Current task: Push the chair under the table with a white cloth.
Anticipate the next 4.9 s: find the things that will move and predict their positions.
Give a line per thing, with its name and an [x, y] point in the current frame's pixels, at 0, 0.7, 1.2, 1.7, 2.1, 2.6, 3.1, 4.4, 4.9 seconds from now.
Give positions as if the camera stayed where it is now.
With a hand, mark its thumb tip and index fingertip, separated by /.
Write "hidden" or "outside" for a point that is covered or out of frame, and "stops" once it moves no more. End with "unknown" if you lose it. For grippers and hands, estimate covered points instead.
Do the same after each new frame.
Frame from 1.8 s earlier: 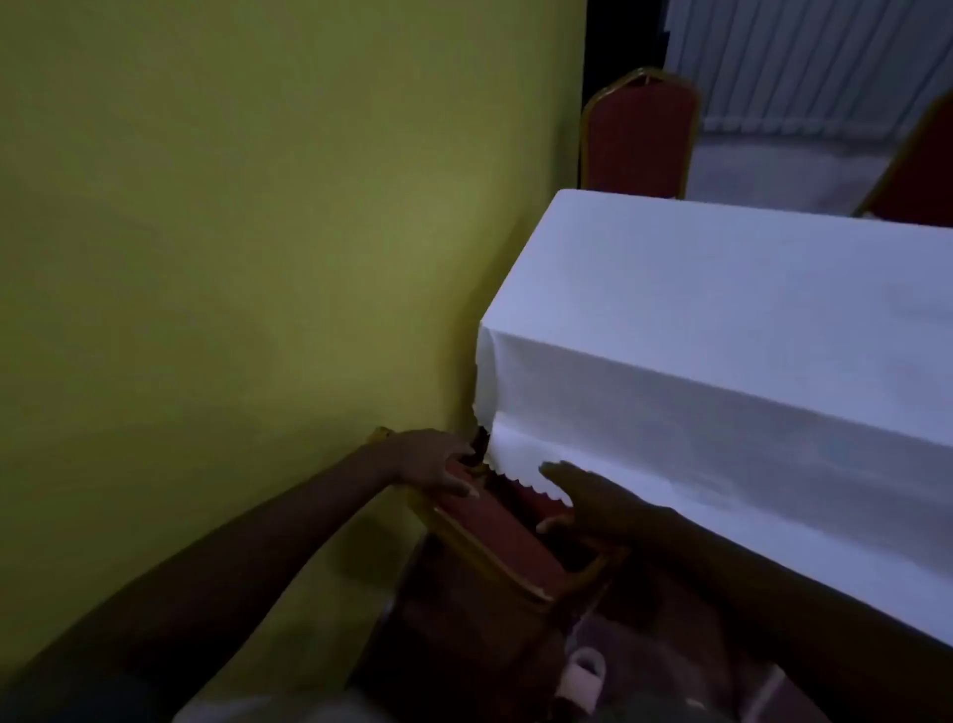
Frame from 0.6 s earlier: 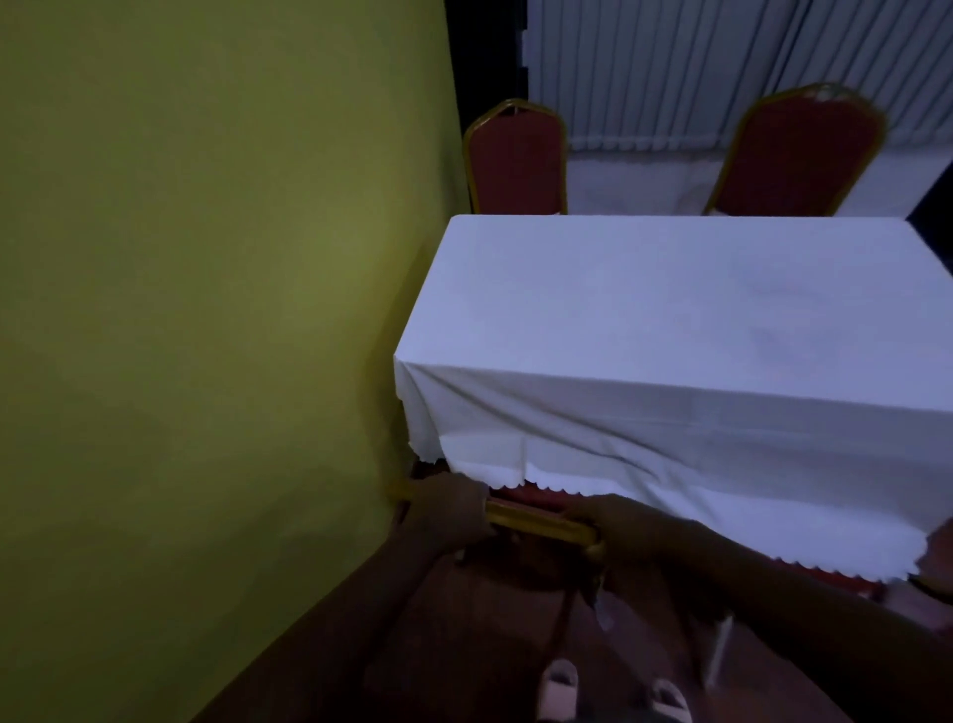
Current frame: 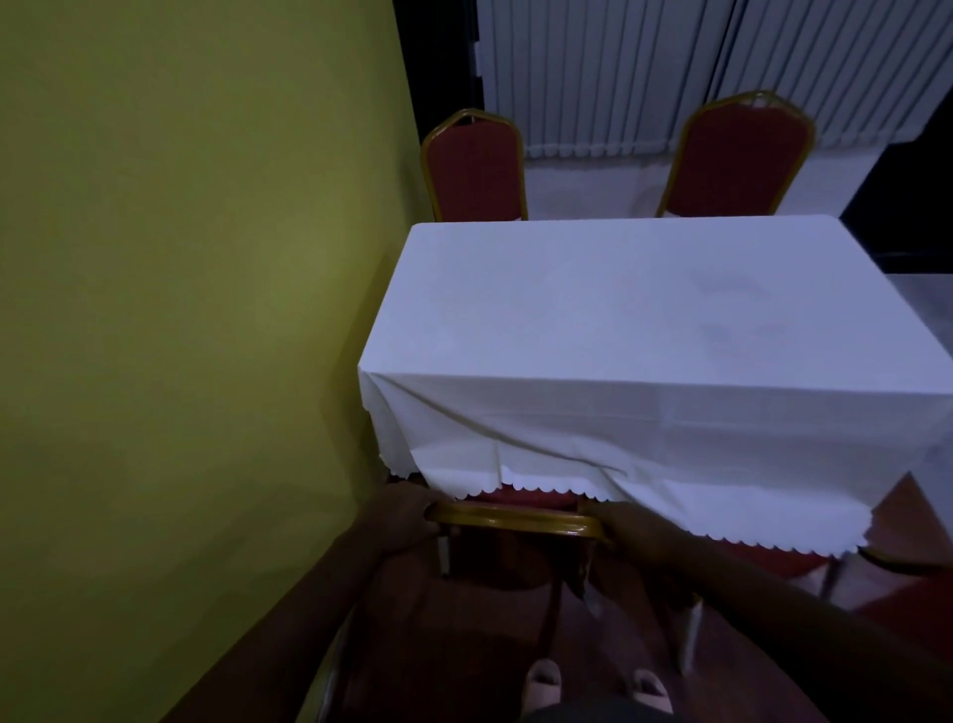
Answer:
red chair with gold frame: [514, 516] [483, 516] stops
red chair with gold frame: [849, 589] [849, 589] [849, 589] outside outside [931, 592] [847, 548] [816, 520] [816, 520]
left hand: [452, 528]/[456, 501] [610, 552]/[599, 492] outside outside outside outside [876, 575]/[928, 541] outside outside
right hand: [593, 542]/[583, 534] [688, 562]/[673, 511] outside outside outside outside outside outside outside

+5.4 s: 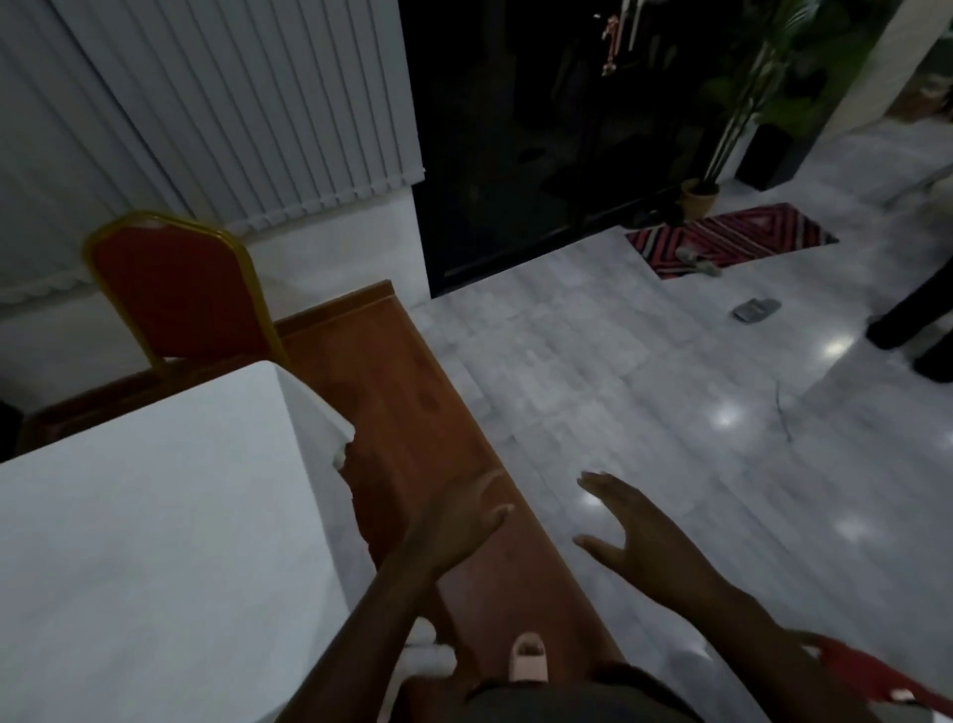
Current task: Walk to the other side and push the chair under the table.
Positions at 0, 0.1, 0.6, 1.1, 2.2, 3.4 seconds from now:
left hand: [514, 501]/[505, 463] [512, 457]/[504, 421] [441, 289]/[433, 270] [335, 220]/[325, 213] [149, 143]/[143, 156] outside
right hand: [573, 538]/[579, 473] [567, 485]/[573, 430] [478, 298]/[477, 271] [368, 214]/[363, 195] [175, 131]/[161, 137] outside

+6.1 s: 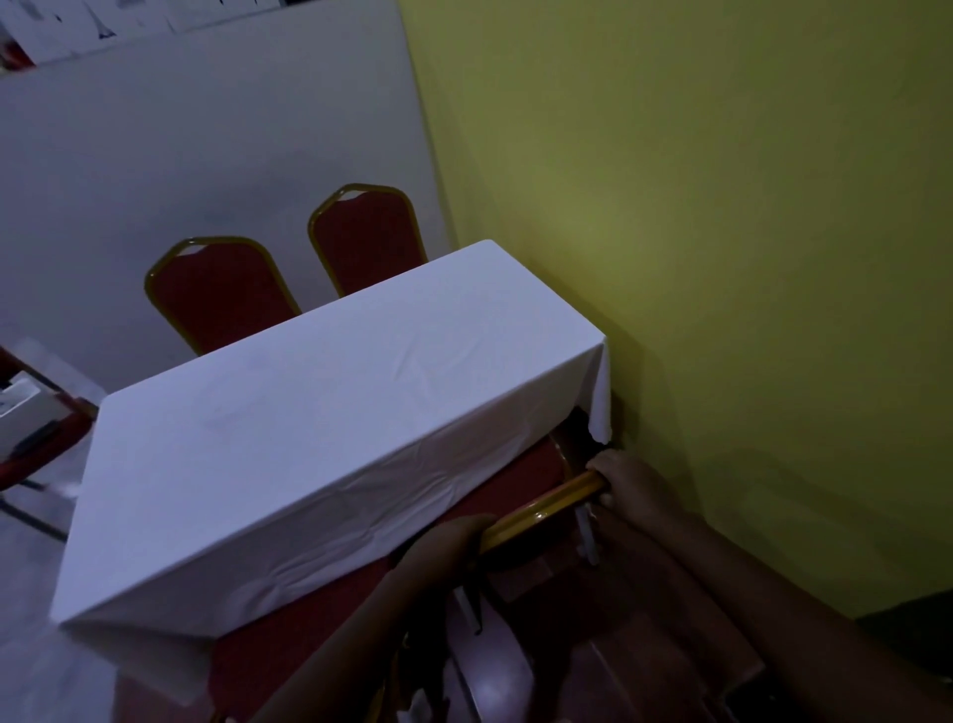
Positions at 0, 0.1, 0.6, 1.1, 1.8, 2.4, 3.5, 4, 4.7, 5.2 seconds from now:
red chair with gold frame: [533, 504] [529, 506] [543, 491] [543, 491] [543, 491] [543, 491] [543, 491] [532, 500] [536, 509] [520, 520]
red chair with gold frame: [298, 648] [298, 648] [298, 648] outside outside [251, 691] [275, 678] [270, 684] stops
left hand: [490, 561]/[498, 516] [477, 563]/[480, 511] [299, 660]/[302, 602] outside outside outside outside/[254, 666] [474, 575]/[463, 550] [499, 568]/[490, 557] [449, 586]/[451, 564]
right hand: [604, 500]/[592, 476] [582, 516]/[572, 477] [390, 627]/[381, 568] outside outside outside/[253, 715] [387, 656]/[366, 608] [587, 516]/[572, 486] [612, 503]/[598, 497] [533, 558]/[522, 512]

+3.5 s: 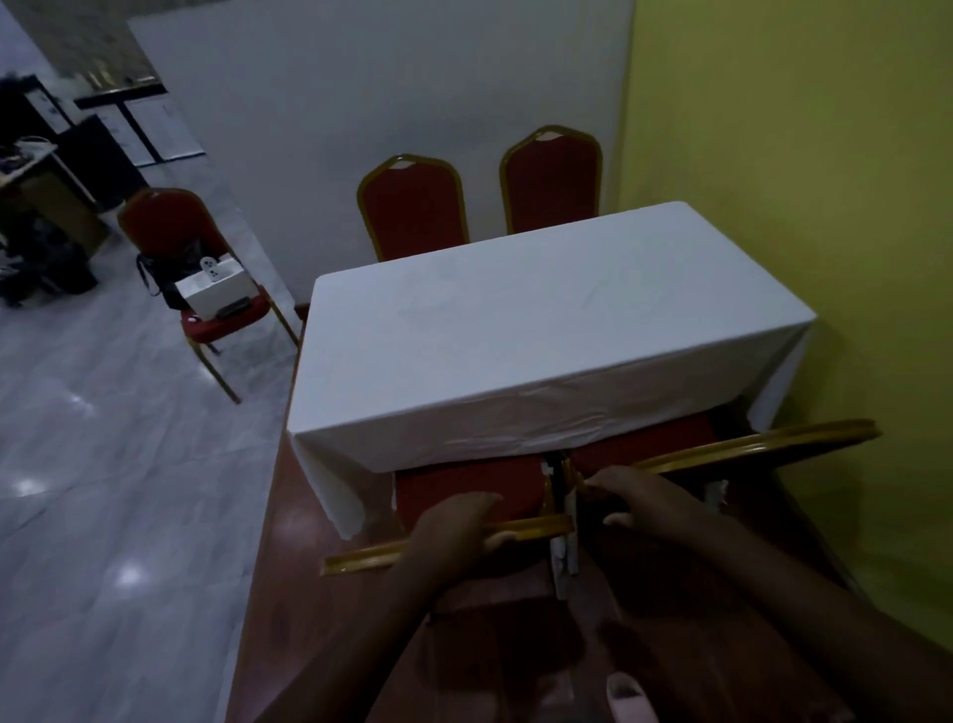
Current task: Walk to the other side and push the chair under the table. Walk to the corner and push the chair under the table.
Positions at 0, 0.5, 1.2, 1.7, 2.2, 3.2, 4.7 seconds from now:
red chair with gold frame: [707, 452] [689, 459] [703, 465] [698, 466] [709, 461] stops
red chair with gold frame: [462, 525] [450, 530] [450, 530] [450, 530] [487, 522] [477, 515] [417, 462]
left hand: [517, 534]/[503, 488] [703, 477]/[688, 456] [722, 481]/[710, 471] [678, 479]/[676, 463] [472, 522]/[456, 503] [420, 548]/[403, 540] [89, 508]/[85, 488]
right hand: [605, 522]/[586, 479] [824, 460]/[808, 429] [855, 455]/[838, 447] [769, 479]/[760, 436] [569, 540]/[548, 498] [549, 523]/[531, 517] [151, 473]/[168, 462]

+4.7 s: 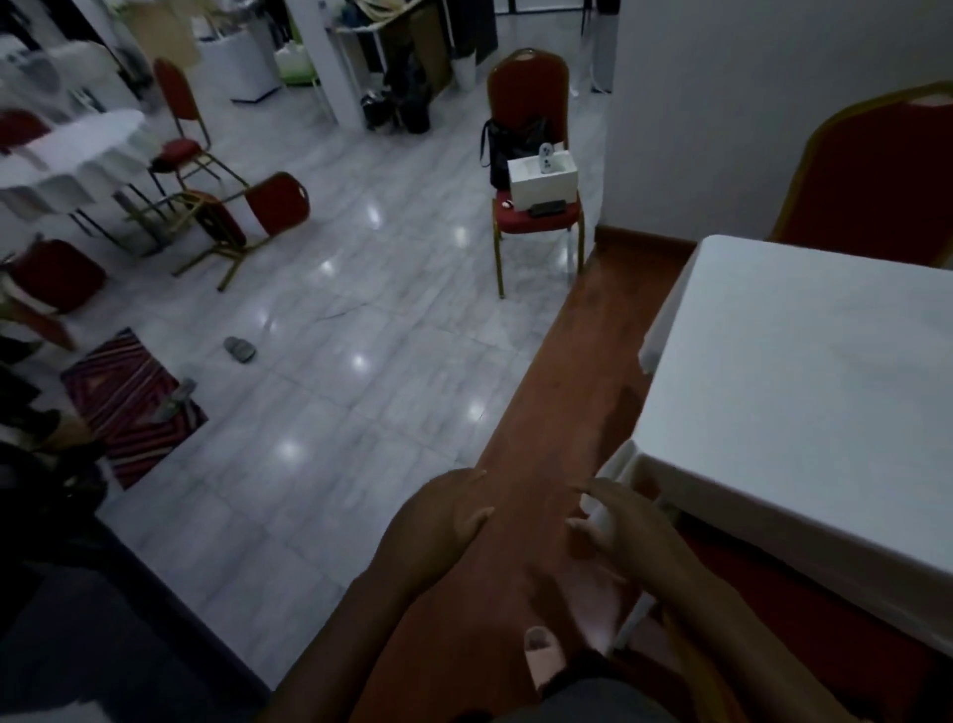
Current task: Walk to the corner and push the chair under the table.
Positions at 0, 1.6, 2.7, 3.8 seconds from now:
red chair with gold frame: [871, 182] [871, 182] [871, 182] [925, 158]
left hand: [493, 504]/[486, 465] [617, 110]/[622, 102] [911, 22]/[937, 19] outside
right hand: [565, 504]/[570, 483] [642, 112]/[655, 105] [911, 41]/[945, 25] [948, 77]/[950, 85]

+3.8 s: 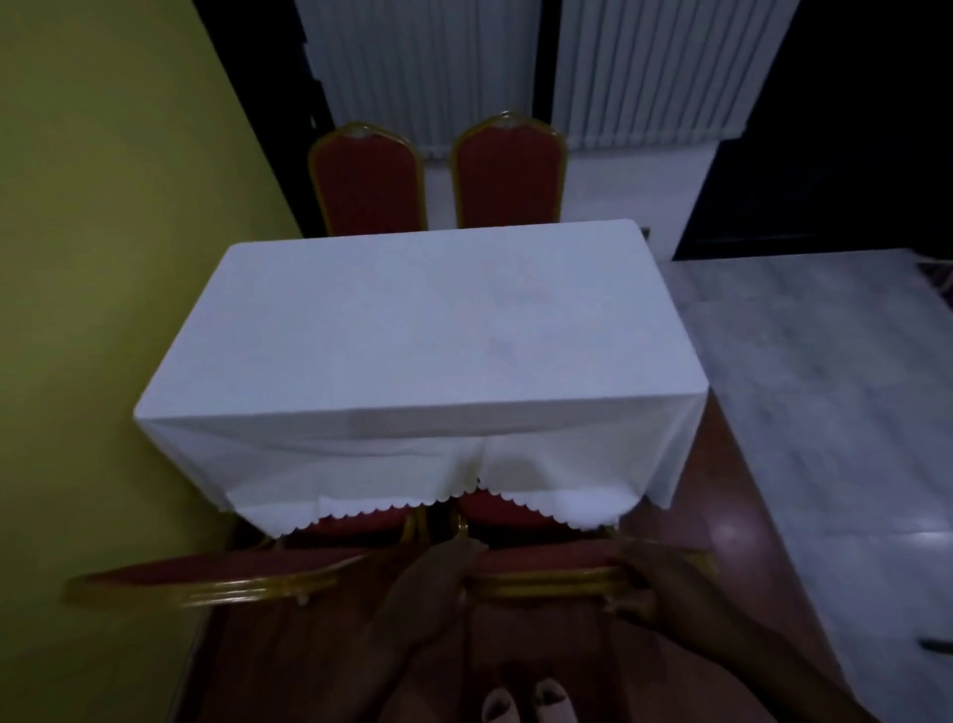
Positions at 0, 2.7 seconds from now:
red chair with gold frame: [276, 566] [315, 560]
red chair with gold frame: [551, 559] [407, 588]
left hand: [469, 580]/[486, 544] [95, 617]/[131, 583]
right hand: [603, 616]/[596, 558] [266, 601]/[241, 612]

